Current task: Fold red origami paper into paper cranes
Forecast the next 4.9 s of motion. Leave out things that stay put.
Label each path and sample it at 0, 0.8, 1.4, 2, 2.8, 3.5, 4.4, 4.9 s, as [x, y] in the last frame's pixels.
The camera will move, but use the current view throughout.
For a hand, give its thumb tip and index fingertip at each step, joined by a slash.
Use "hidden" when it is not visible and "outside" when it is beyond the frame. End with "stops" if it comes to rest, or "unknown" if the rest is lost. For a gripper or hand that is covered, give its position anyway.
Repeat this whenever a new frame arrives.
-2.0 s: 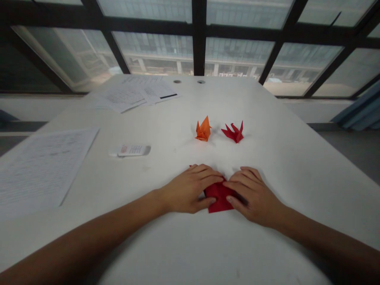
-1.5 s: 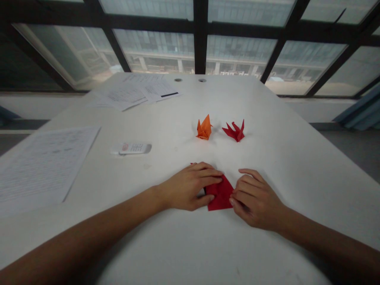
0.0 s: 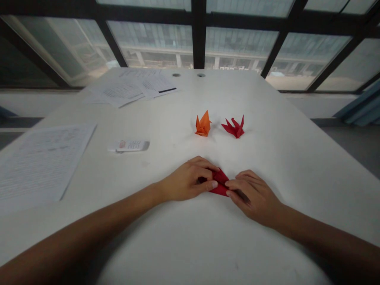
red origami paper sheet: [220, 182] [220, 182] [215, 180] [215, 178] [213, 182] stops
left hand: [217, 186]/[212, 189] [215, 184]/[221, 182] [214, 184]/[214, 164] [213, 190]/[220, 184] [210, 180]/[220, 170] [214, 187]/[218, 189] [212, 194]/[221, 176] [203, 178]/[217, 177]
right hand: [230, 191]/[227, 188] [237, 194]/[225, 200] [232, 207]/[221, 208] [227, 221]/[214, 210] [222, 213]/[210, 195] [227, 211]/[216, 199] [227, 211]/[217, 193] [228, 206]/[225, 201]

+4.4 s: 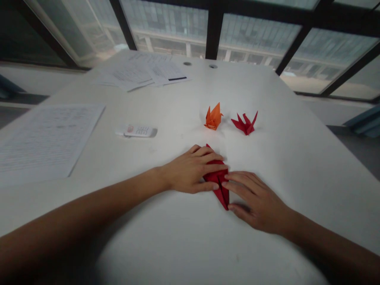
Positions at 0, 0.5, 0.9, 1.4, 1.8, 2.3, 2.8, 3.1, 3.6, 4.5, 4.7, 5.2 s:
red origami paper sheet: [218, 177] [220, 177] [226, 179] [225, 178] [226, 177] [226, 175] [227, 175] [227, 172] [224, 172] stops
left hand: [218, 187]/[227, 170] [209, 171]/[224, 171] [218, 187]/[215, 173] [219, 195]/[217, 174] [216, 187]/[214, 180] [209, 171]/[215, 168] [221, 163]/[217, 165] [217, 160]/[220, 155] [215, 160]/[216, 157] [215, 158]/[217, 155] [215, 159]/[219, 160] [218, 170]/[217, 154]
right hand: [231, 206]/[223, 187] [232, 201]/[230, 195] [245, 186]/[239, 181] [247, 186]/[235, 173] [247, 185]/[236, 167] [241, 180]/[241, 162] [240, 180]/[240, 164] [238, 180]/[239, 165] [236, 184]/[235, 168] [256, 191]/[249, 188] [233, 202]/[224, 194] [237, 186]/[230, 187]

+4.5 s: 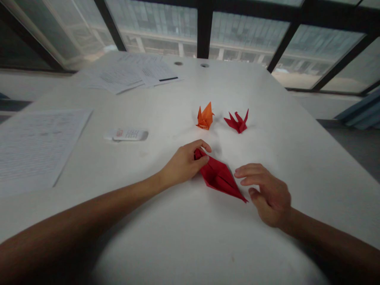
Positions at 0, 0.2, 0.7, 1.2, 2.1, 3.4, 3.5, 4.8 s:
left hand: [207, 159]/[210, 155] [208, 159]/[212, 160] [211, 171]/[210, 154] [202, 157]/[205, 147] [212, 184]/[220, 165] [215, 184]/[218, 180] [215, 183]/[218, 180] [215, 183]/[211, 184]
right hand: [249, 190]/[240, 188] [227, 202]/[217, 195] [231, 186]/[224, 187] [229, 190]/[220, 187] [232, 177]/[226, 170] [232, 188]/[222, 180] [232, 188]/[223, 179] [228, 197]/[221, 188]

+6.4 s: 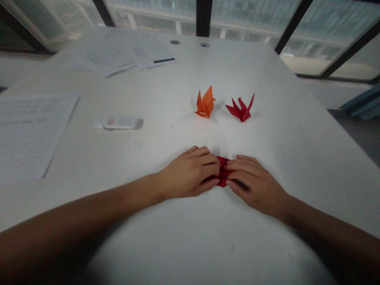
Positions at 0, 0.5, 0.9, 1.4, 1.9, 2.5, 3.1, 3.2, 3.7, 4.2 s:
left hand: [220, 181]/[216, 177] [219, 176]/[213, 175] [219, 176]/[219, 176] [214, 177]/[224, 175] [217, 179]/[218, 166] [213, 176]/[217, 161] [215, 179]/[218, 165] [215, 178]/[220, 163] [212, 169]/[216, 171] [217, 182]/[214, 174]
right hand: [230, 181]/[226, 180] [230, 175]/[235, 177] [233, 172]/[226, 169] [236, 177]/[221, 174] [231, 177]/[230, 169] [231, 175]/[230, 171] [234, 170]/[233, 172] [235, 171]/[233, 172] [235, 181]/[232, 186] [232, 177]/[232, 174]

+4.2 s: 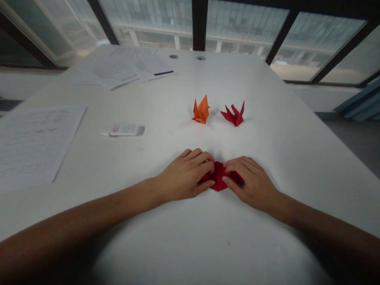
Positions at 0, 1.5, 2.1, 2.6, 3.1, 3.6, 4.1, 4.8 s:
left hand: [213, 183]/[210, 175] [214, 177]/[215, 173] [214, 178]/[217, 180] [216, 180]/[218, 179] [216, 178]/[217, 178] [217, 181]/[218, 179] [214, 180]/[220, 173] [216, 182]/[214, 175]
right hand: [227, 177]/[227, 174] [236, 174]/[231, 178] [225, 187]/[221, 186] [226, 183]/[224, 185] [228, 179]/[219, 181] [232, 178]/[222, 182] [233, 181]/[221, 177] [225, 179]/[220, 176]

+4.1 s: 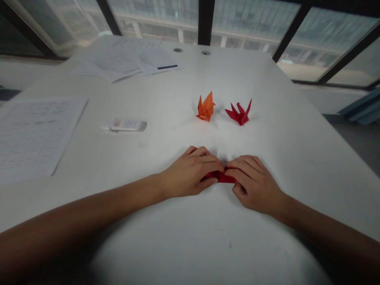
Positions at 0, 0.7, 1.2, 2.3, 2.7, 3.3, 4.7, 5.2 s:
red origami paper sheet: [223, 176] [221, 171] [222, 172] [229, 160] [228, 163] [224, 164] [228, 171] [229, 168]
left hand: [216, 179]/[223, 173] [219, 182]/[216, 174] [219, 180]/[219, 176] [236, 176]/[223, 169] [235, 179]/[220, 173] [225, 165]/[217, 146] [221, 173]/[228, 160] [226, 170]/[223, 171]
right hand: [236, 182]/[224, 176] [228, 179]/[223, 176] [226, 178]/[223, 178] [234, 165]/[239, 164] [230, 169]/[236, 168] [229, 164]/[233, 146] [237, 169]/[230, 158] [232, 170]/[233, 169]

